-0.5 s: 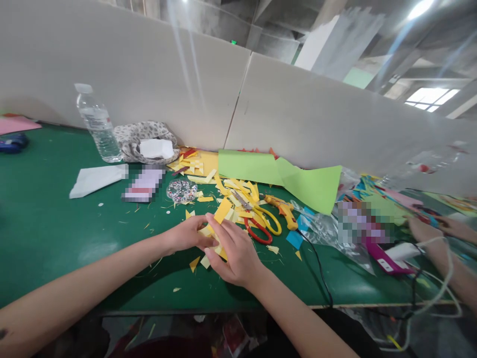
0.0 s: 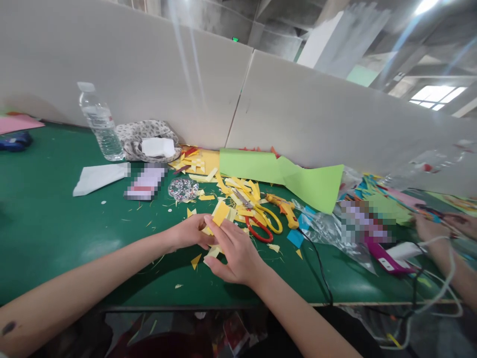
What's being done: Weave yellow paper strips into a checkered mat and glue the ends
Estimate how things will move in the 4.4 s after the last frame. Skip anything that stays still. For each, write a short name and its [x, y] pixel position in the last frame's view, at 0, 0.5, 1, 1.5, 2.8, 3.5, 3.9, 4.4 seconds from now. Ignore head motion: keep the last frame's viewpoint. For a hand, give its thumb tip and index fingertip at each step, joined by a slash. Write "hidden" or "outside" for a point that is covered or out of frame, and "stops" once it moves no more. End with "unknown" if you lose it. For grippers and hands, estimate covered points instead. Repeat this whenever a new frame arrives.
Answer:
folded yellow paper strip: [219, 216] [219, 217] [219, 212] [261, 188] [247, 203] [241, 211] [236, 217] [224, 219]
left hand: [217, 243]/[222, 235] [219, 246]/[223, 235] [220, 244]/[223, 236] [222, 245]/[225, 231] [221, 244]/[226, 227] [222, 241]/[227, 224] [222, 243]/[225, 231] [224, 249]/[224, 238]
right hand: [206, 259]/[206, 218] [207, 262]/[207, 219] [204, 259]/[204, 218] [252, 203]/[265, 182] [243, 206]/[253, 183] [244, 213]/[248, 191] [235, 216]/[234, 205] [223, 213]/[225, 185]

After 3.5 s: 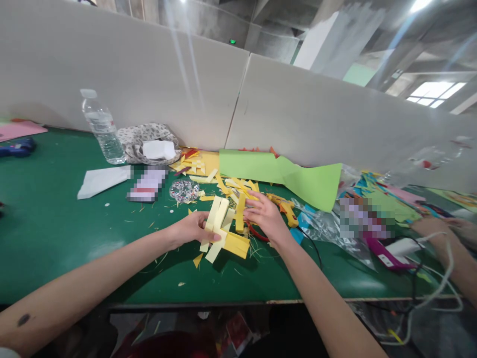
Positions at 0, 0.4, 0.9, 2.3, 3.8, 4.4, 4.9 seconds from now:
folded yellow paper strip: [240, 211] [235, 216] [224, 218] [213, 224] [218, 224] [229, 213] [229, 208]
left hand: [222, 240]/[227, 224] [222, 241]/[225, 231] [224, 247]/[225, 237] [222, 243]/[223, 233] [224, 243]/[222, 237] [224, 239]/[226, 229] [220, 237]/[224, 228]
right hand: [244, 212]/[247, 191] [234, 215]/[234, 205] [223, 213]/[224, 185] [226, 228]/[228, 236] [224, 232]/[234, 222] [232, 223]/[238, 219] [234, 214]/[234, 217]

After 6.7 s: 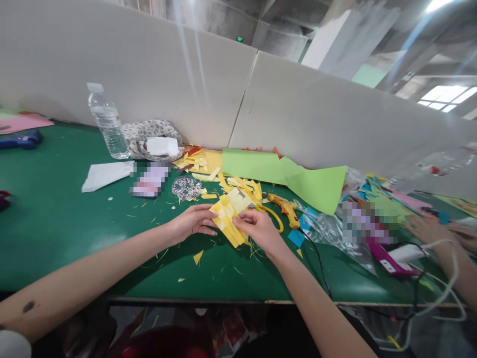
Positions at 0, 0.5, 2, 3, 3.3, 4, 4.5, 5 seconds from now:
yellow checkered woven paper mat: [230, 217] [223, 224] [227, 222] [216, 218] [220, 220] [218, 217] [216, 212] [216, 212]
folded yellow paper strip: [232, 215] [228, 226] [233, 221] [221, 218] [224, 222] [223, 218] [214, 242] [218, 245]
left hand: [218, 215]/[221, 209] [219, 213]/[221, 214] [215, 207]/[223, 211] [221, 217]/[222, 217] [224, 220]/[228, 220] [220, 216]/[222, 216] [216, 208]/[217, 207] [216, 208]/[216, 207]
right hand: [232, 220]/[233, 225] [224, 224]/[225, 229] [228, 232]/[222, 218] [227, 219]/[231, 215] [228, 216]/[230, 207] [234, 216]/[235, 198] [236, 210]/[240, 221] [232, 217]/[234, 226]

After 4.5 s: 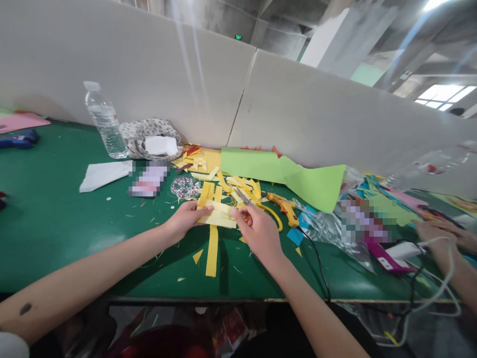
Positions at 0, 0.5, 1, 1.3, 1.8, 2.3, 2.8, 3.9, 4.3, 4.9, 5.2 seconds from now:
yellow checkered woven paper mat: [215, 211] [215, 211] [215, 211] [214, 212] [214, 211] [212, 212] [219, 214] [223, 220] [223, 223] [217, 218] [216, 222]
folded yellow paper strip: [213, 242] [218, 244] [217, 244] [217, 245] [214, 248] [214, 244] [220, 222] [225, 219] [225, 222] hidden hidden
left hand: [216, 207]/[216, 207] [215, 207]/[215, 206] [214, 206]/[215, 206] [217, 208]/[219, 207] [215, 210]/[218, 208] [215, 211]/[218, 209] [219, 212]/[220, 211] [224, 228]/[227, 215] [226, 234]/[229, 219] [221, 214]/[221, 211] [221, 214]/[221, 214]
right hand: [235, 210]/[239, 220] [231, 216]/[233, 225] [231, 219]/[231, 224] [227, 222]/[224, 222] [213, 237]/[208, 221] [221, 233]/[211, 218] [223, 225]/[229, 195] [228, 216]/[231, 209] [227, 217]/[232, 216] [228, 219]/[229, 209] [229, 219]/[227, 207]

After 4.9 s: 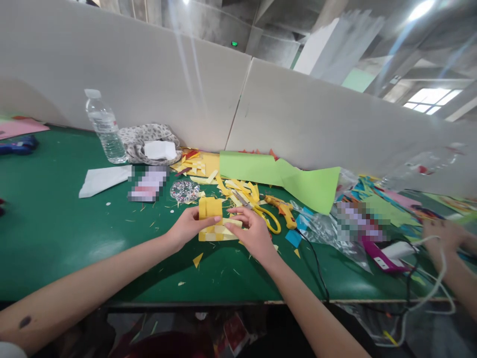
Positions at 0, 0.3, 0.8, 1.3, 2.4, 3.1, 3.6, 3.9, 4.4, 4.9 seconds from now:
yellow checkered woven paper mat: [217, 222] [216, 225] [215, 229] [217, 225] [215, 220] [214, 216] [211, 211] [212, 211] [223, 219] [222, 218]
left hand: [221, 218]/[221, 214] [221, 218]/[221, 217] [221, 222]/[219, 225] [221, 220]/[222, 219] [217, 214]/[217, 210] [217, 212]/[216, 209] [211, 204]/[211, 202] [210, 203]/[210, 199] [218, 214]/[216, 211] [217, 213]/[215, 211]
right hand: [228, 223]/[228, 212] [229, 222]/[226, 211] [226, 226]/[224, 210] [226, 228]/[227, 208] [226, 232]/[228, 205] [232, 224]/[233, 201] [218, 227]/[232, 200] [219, 222]/[229, 206] [232, 214]/[244, 199] [227, 215]/[228, 206]

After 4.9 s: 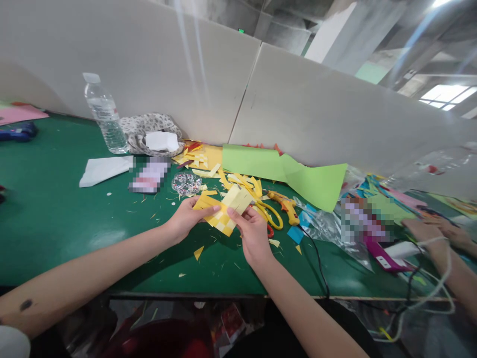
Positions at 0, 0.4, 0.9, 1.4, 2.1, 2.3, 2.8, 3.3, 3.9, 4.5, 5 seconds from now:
yellow checkered woven paper mat: [224, 212] [223, 222] [221, 223] [232, 205] [233, 199] [233, 200] [234, 200] [231, 201] [237, 197] [230, 202] [221, 211]
left hand: [220, 207]/[218, 204] [222, 213]/[221, 213] [222, 215]/[219, 216] [226, 218]/[225, 205] [220, 209]/[214, 191] [220, 209]/[215, 193] [221, 207]/[215, 193] [218, 204]/[216, 194] [222, 211]/[222, 192] [222, 206]/[220, 198] [221, 209]/[220, 204]
right hand: [230, 209]/[232, 200] [228, 219]/[227, 208] [224, 223]/[223, 211] [237, 204]/[238, 197] [234, 207]/[236, 198] [233, 207]/[236, 198] [234, 206]/[236, 203] [232, 208]/[236, 204] [237, 203]/[241, 201] [231, 209]/[233, 204] [226, 215]/[227, 209]

